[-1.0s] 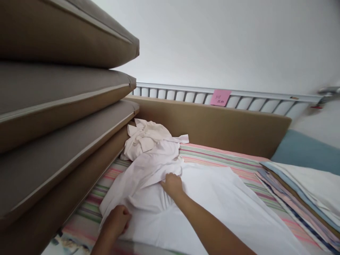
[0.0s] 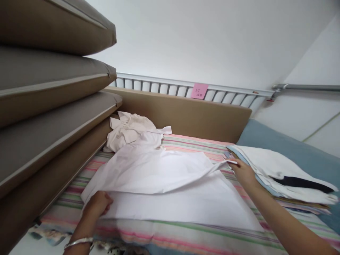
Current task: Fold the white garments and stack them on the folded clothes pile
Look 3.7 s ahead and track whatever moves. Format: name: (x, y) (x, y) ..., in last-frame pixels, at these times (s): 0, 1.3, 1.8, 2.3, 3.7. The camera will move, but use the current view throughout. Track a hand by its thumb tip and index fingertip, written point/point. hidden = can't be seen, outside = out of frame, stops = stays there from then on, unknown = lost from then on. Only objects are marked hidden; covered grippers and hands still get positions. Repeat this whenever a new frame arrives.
white shirt: (162, 184) (147, 182) (160, 184) (164, 185) (170, 187)
right hand: (229, 162)/(226, 160) (236, 189)/(234, 182) (242, 203)/(238, 197) (242, 208)/(239, 205) (214, 203)/(213, 192)

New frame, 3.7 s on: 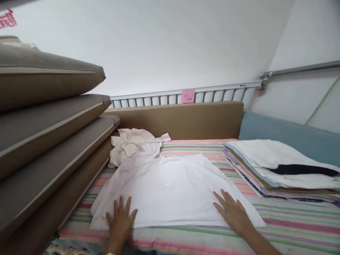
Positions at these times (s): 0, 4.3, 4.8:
white shirt: (170, 193) hidden (177, 201)
right hand: (216, 204)/(214, 193) (212, 184)/(208, 180) (212, 181)/(208, 177)

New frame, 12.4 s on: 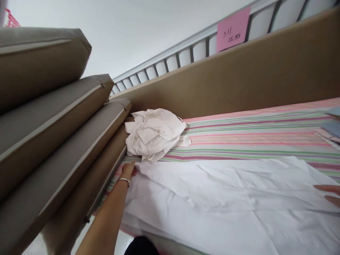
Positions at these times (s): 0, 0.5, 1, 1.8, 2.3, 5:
white shirt: (223, 205) (216, 205) (209, 204) (198, 196) (187, 197) (190, 189)

